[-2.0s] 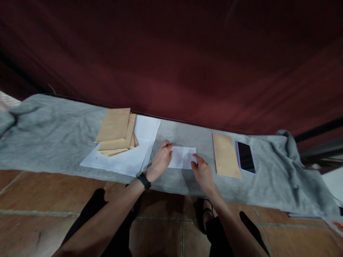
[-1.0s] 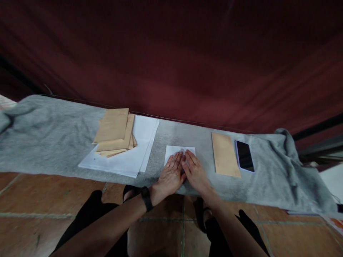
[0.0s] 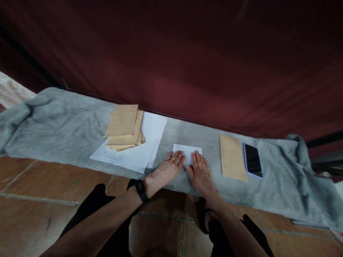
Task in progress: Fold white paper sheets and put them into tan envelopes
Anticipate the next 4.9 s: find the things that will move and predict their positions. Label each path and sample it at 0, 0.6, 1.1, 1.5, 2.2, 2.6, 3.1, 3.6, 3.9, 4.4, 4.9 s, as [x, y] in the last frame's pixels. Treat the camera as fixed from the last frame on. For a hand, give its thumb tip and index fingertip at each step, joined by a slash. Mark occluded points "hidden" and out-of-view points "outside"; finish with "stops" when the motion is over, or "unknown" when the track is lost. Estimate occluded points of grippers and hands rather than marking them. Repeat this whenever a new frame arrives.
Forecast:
left hand: [175, 167]/[187, 159] [175, 166]/[184, 158] [185, 162]/[189, 151] [184, 158]/[183, 146] [181, 157]/[174, 143] [188, 166]/[187, 151] [187, 174]/[188, 158] [186, 174]/[181, 154] [186, 174]/[180, 155] [187, 163]/[187, 151] [185, 159]/[185, 147]
right hand: [187, 167]/[193, 154] [189, 167]/[194, 155] [186, 161]/[188, 150] [190, 159]/[195, 149] [194, 162]/[202, 150] [193, 164]/[196, 151] [188, 172]/[192, 157] [193, 172]/[199, 158] [195, 172]/[201, 158] [194, 163]/[196, 151] [190, 159]/[193, 149]

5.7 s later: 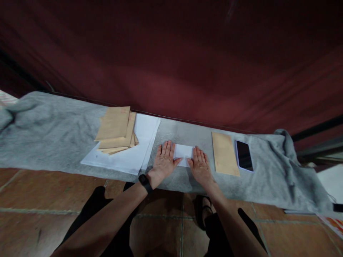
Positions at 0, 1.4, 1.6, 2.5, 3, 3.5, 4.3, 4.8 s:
folded white paper sheet: [181, 156] [181, 155] [180, 157] [192, 146] [183, 158] [182, 155] stops
right hand: [189, 160]/[194, 149] [187, 167]/[190, 154] [185, 168]/[190, 154] [197, 151]/[191, 152] [194, 155]/[196, 157] [193, 160]/[193, 161] [193, 163]/[195, 167] [186, 161]/[186, 152]

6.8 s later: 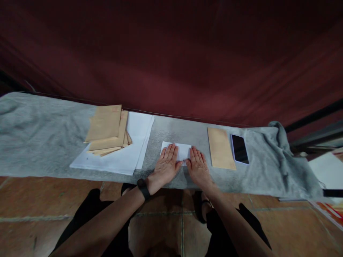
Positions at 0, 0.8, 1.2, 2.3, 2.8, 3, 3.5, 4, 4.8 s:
folded white paper sheet: [177, 153] [177, 155] [177, 155] [172, 153] [171, 154] [171, 153] [173, 155] [166, 145] [169, 150]
left hand: [180, 162]/[177, 149] [176, 158]/[169, 144] [178, 160]/[169, 145] [141, 132]/[137, 125] [161, 149]/[165, 143] [165, 151]/[168, 146] [166, 148]/[168, 146] [166, 135]/[167, 139] [125, 128]/[122, 128]
right hand: [188, 161]/[190, 150] [185, 163]/[189, 151] [187, 163]/[190, 151] [169, 166]/[176, 151] [168, 166]/[174, 150] [168, 166]/[174, 151] [168, 168]/[174, 152] [181, 158]/[175, 148] [183, 154]/[182, 155]

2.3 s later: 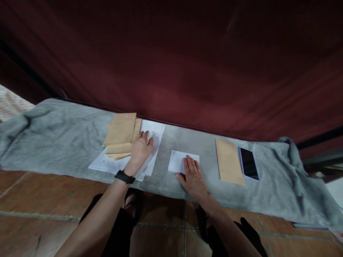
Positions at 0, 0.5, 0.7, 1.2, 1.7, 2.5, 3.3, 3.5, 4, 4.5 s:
folded white paper sheet: [184, 163] [183, 163] [184, 163] [185, 165] [183, 155] [182, 160] [180, 161] [182, 167] stops
tan envelope: [121, 129] [121, 129] [121, 129] [121, 129] [121, 129] [121, 129] [137, 132] [175, 143] [179, 148] [180, 146]
left hand: [153, 140]/[151, 133] [171, 157]/[174, 152] [174, 160]/[177, 154] [175, 156]/[177, 154] [178, 144]/[177, 148] [140, 135]/[137, 134] [146, 143]/[139, 141] [180, 159]/[178, 154] [170, 146]/[168, 144] [171, 146]/[170, 142]
right hand: [178, 174]/[184, 160] [176, 175]/[183, 159] [177, 175]/[183, 160] [176, 177]/[183, 161] [191, 168]/[186, 157] [192, 164]/[191, 165] [193, 162]/[192, 156] [190, 159]/[189, 154] [194, 160]/[192, 159] [196, 159]/[196, 158]

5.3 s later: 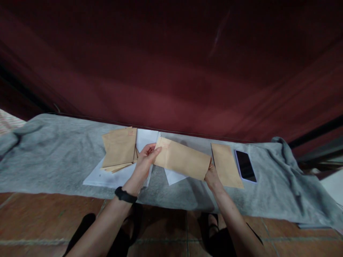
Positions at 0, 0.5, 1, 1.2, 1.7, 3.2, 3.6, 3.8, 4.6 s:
folded white paper sheet: [176, 175] [176, 175] [176, 175] [176, 175] [176, 175] [179, 168] [207, 149] [206, 150] [203, 158]
tan envelope: [181, 158] [183, 165] [182, 164] [179, 159] [185, 169] [159, 157] [160, 156] [162, 156] [166, 154]
left hand: [160, 149]/[157, 145] [173, 178]/[178, 153] [170, 173]/[178, 152] [171, 171]/[175, 149] [175, 177]/[183, 157] [154, 169]/[158, 144] [155, 169]/[158, 144] [157, 169]/[160, 143] [160, 165]/[165, 143]
right hand: [194, 166]/[195, 159] [195, 170]/[193, 165] unknown

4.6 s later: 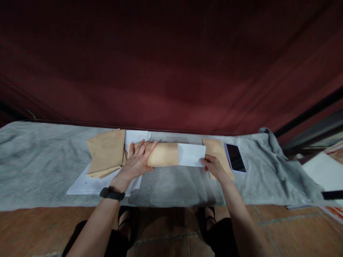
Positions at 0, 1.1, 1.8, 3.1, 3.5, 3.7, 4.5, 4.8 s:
tan envelope: [156, 154] [168, 160] [170, 160] [176, 151] [171, 151] [169, 152] [173, 156] [172, 158]
left hand: [151, 166]/[155, 142] [162, 172]/[166, 147] unknown
right hand: [201, 160]/[202, 164] [187, 165]/[188, 170] [186, 161]/[186, 163] unknown

